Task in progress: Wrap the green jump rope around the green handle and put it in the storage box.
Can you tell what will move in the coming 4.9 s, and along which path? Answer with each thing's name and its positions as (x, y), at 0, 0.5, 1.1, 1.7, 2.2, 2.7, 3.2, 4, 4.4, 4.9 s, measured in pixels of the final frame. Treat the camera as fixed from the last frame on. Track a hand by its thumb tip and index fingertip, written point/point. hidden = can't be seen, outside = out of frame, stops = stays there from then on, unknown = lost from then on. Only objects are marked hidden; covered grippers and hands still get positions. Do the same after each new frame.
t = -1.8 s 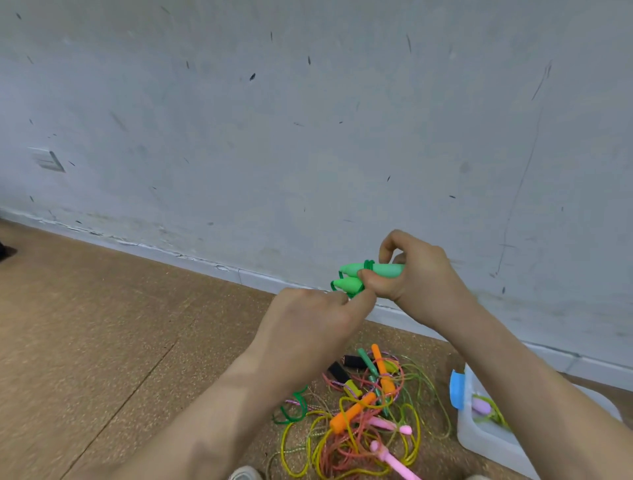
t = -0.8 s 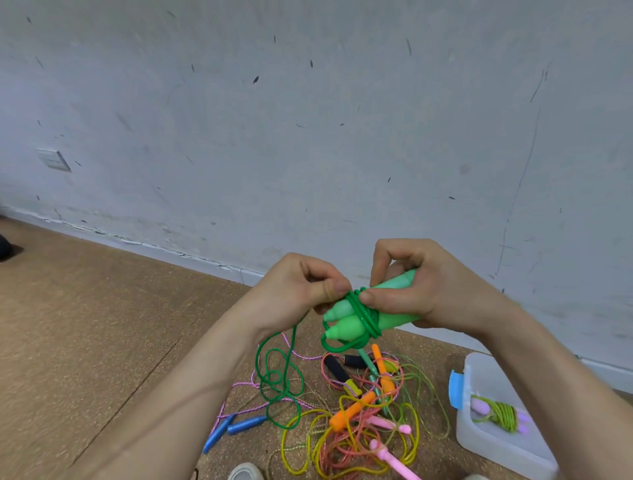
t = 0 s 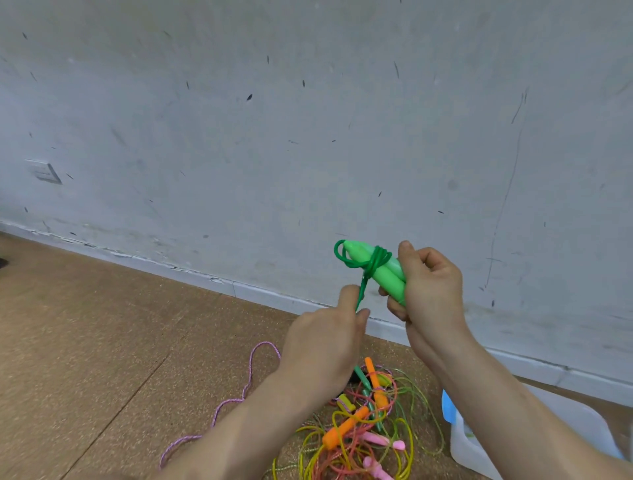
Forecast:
green jump rope with light green handles: (377, 264) (367, 299) (355, 336) (354, 310) (368, 276) (342, 302) (339, 319) (346, 319) (352, 269) (352, 283)
left hand: (367, 303)/(361, 289) (340, 353)/(350, 322) (345, 308)/(350, 305) (345, 278)/(358, 304) (380, 316)/(373, 307) (353, 336)/(347, 332) (339, 305)/(337, 305) (350, 293)/(343, 304) (349, 302)/(361, 323) (356, 309)/(358, 321)
right hand: (403, 244)/(408, 270) (368, 267)/(386, 282) (343, 289)/(368, 312) (355, 259)/(369, 283) (387, 237)/(396, 262) (345, 271)/(361, 284) (345, 295)/(339, 289) (352, 282)/(341, 288) (366, 262)/(367, 255) (360, 278)/(360, 269)

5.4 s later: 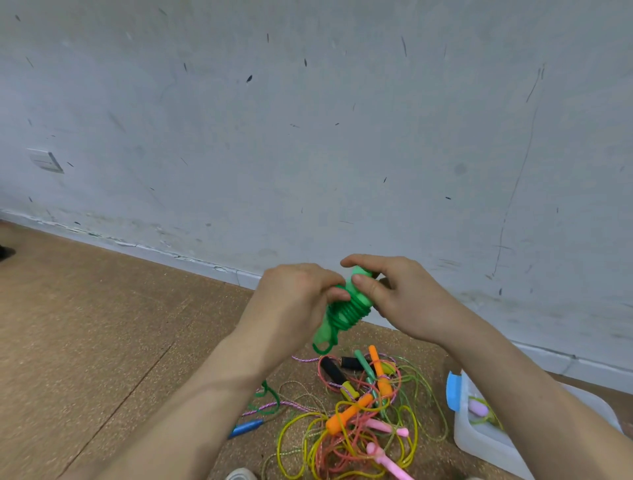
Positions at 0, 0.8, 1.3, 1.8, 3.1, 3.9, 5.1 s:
green jump rope with light green handles: (348, 308) (352, 264) (351, 295) (344, 320) (371, 268) (355, 285) (361, 283)
left hand: (349, 286)/(343, 293) (355, 289)/(367, 303) (336, 351)/(346, 323) (356, 302)/(358, 303) (372, 313)/(369, 318) (320, 280)/(341, 269) (334, 318)/(331, 316)
right hand: (352, 274)/(338, 261) (367, 253)/(366, 251) (354, 280)/(364, 278) (348, 282)/(336, 272) (391, 245)/(388, 246) (372, 255)/(361, 256) (350, 296)/(359, 259)

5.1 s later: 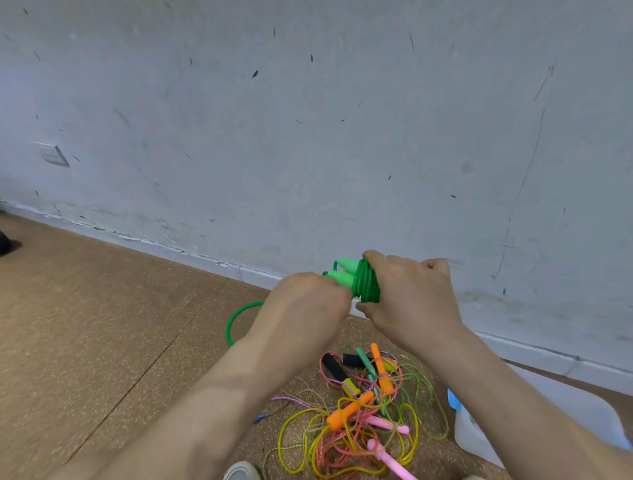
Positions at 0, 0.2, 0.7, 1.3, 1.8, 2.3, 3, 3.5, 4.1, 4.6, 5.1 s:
green jump rope with light green handles: (365, 280) (355, 300) (341, 315) (351, 281) (359, 295) (362, 288) (346, 315) (350, 302) (347, 294) (351, 290) (350, 295)
left hand: (337, 314)/(334, 312) (347, 299)/(342, 294) (331, 310)/(329, 300) (322, 265)/(327, 261) (342, 286)/(344, 290) (362, 318)/(366, 285) (335, 316)/(337, 301) (351, 275)/(334, 270) (306, 234)/(305, 236) (336, 272)/(326, 259) (329, 281)/(316, 288)
right hand: (353, 292)/(363, 256) (362, 310)/(346, 277) (364, 326)/(329, 298) (333, 308)/(333, 247) (344, 300)/(330, 278) (342, 298)/(353, 284) (313, 328)/(320, 315) (321, 278)/(330, 292) (334, 260)/(325, 270) (344, 256)/(332, 253) (339, 271)/(332, 269)

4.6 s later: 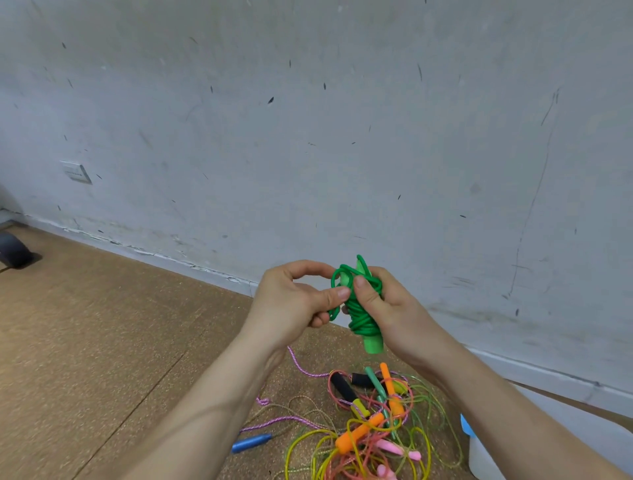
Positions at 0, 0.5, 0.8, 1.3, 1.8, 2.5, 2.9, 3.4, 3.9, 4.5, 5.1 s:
green jump rope with light green handles: (363, 309) (362, 314) (361, 320) (371, 305) (382, 299) (378, 306) (416, 293) (611, 409) (542, 456) (523, 475) (505, 458)
left hand: (349, 291)/(339, 279) (341, 299)/(329, 306) (339, 303)/(321, 313) (348, 287)/(351, 286) (385, 315)/(377, 321) (351, 285)/(360, 279) (405, 319)/(407, 272) (592, 408)/(584, 382) (531, 451)/(528, 449) (501, 449)/(499, 447) (509, 427)/(514, 427)
right hand: (357, 276)/(345, 272) (352, 290)/(344, 288) (351, 299)/(343, 299) (348, 321)/(351, 273) (358, 316)/(385, 305) (373, 300)/(372, 278) (406, 308)/(410, 262) (607, 433)/(574, 370) (538, 478)/(531, 454) (521, 454)/(515, 458) (528, 426)/(514, 415)

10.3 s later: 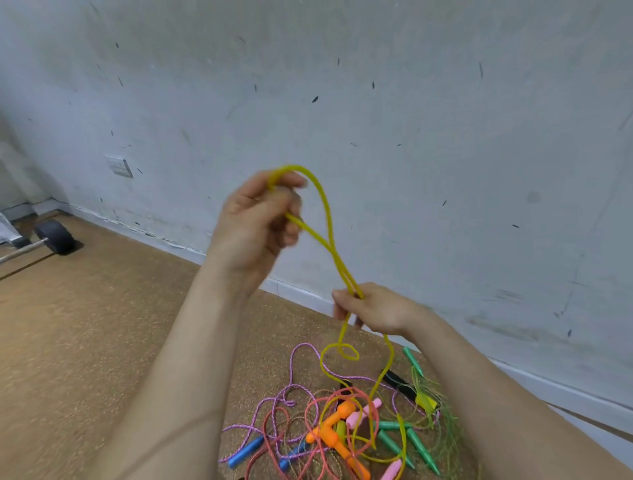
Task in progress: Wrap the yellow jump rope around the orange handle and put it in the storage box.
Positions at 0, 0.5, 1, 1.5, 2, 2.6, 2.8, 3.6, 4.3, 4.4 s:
yellow jump rope with orange handles: (348, 327) (337, 325) (366, 340) (331, 326) (335, 354) (355, 327) (350, 330) (335, 364) (376, 330) (375, 326)
left hand: (297, 197)/(306, 191) (357, 274)/(356, 297) (262, 200)/(289, 218) (345, 286)/(357, 274) (286, 280)/(268, 290) (370, 249)/(361, 256) (360, 239)/(357, 250) (314, 279)/(310, 292) (388, 261)/(387, 283) (397, 261)/(389, 280)
right hand: (334, 290)/(337, 318) (403, 142)/(380, 172) (352, 316)/(361, 338) (365, 227)/(346, 255) (396, 295)/(385, 312) (427, 239)/(396, 264) (350, 429)/(335, 395) (379, 369)/(381, 395) (379, 276)/(367, 275) (378, 281)/(368, 268)

